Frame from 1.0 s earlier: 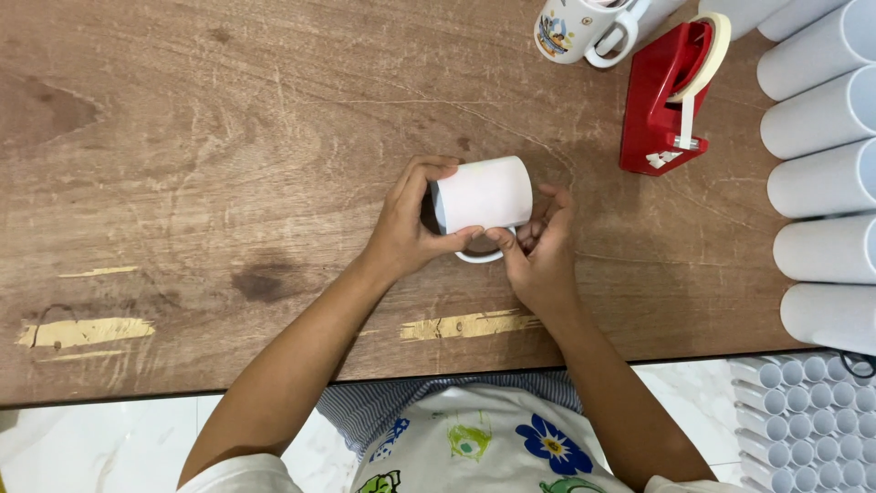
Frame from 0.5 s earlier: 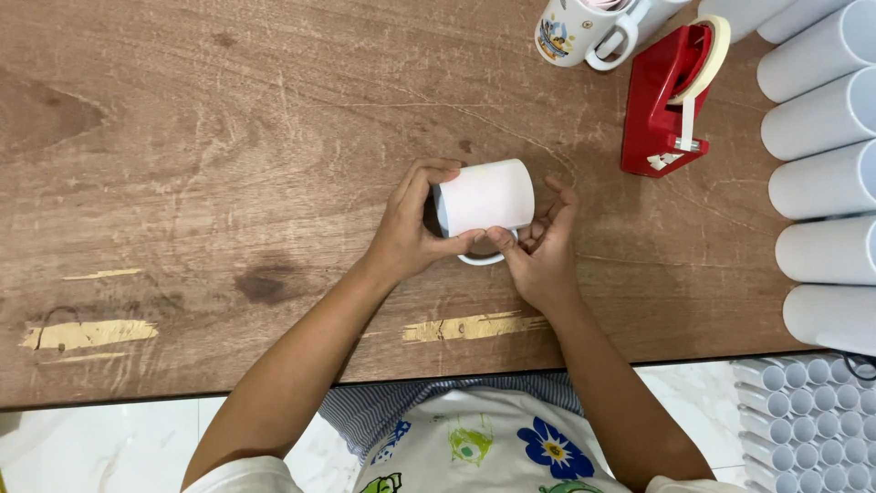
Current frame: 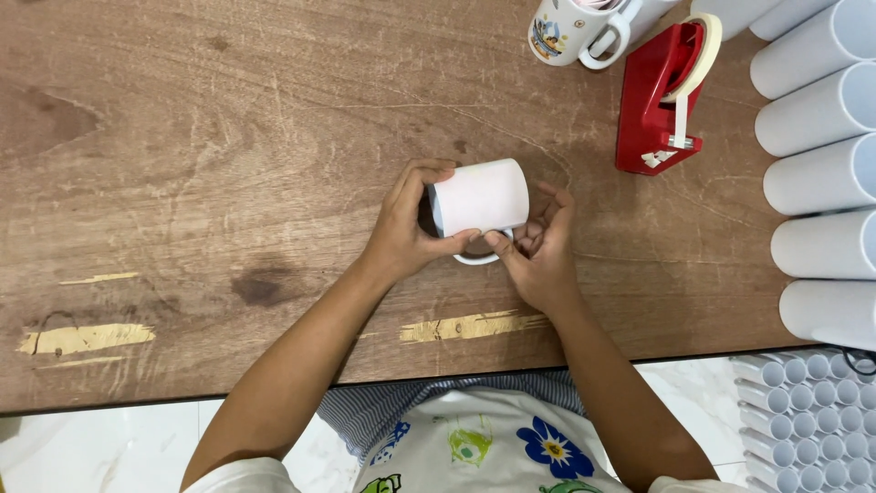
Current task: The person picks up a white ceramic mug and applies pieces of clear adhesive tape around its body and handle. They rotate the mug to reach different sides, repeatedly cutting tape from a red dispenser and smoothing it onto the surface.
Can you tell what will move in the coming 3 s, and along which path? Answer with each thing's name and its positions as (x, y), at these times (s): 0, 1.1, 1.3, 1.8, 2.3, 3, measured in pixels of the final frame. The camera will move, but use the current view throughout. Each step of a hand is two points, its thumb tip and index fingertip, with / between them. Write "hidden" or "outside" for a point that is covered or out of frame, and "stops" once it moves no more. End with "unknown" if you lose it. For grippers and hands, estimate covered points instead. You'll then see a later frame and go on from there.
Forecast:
left hand: (477, 235)/(449, 180) (479, 233)/(449, 178) (479, 233)/(449, 178) (477, 231)/(447, 176) (478, 233)/(447, 178) (461, 215)/(437, 159)
right hand: (494, 234)/(542, 188) (491, 236)/(541, 187) (495, 234)/(541, 187) (496, 236)/(542, 193) (497, 231)/(541, 196) (481, 247)/(488, 238)

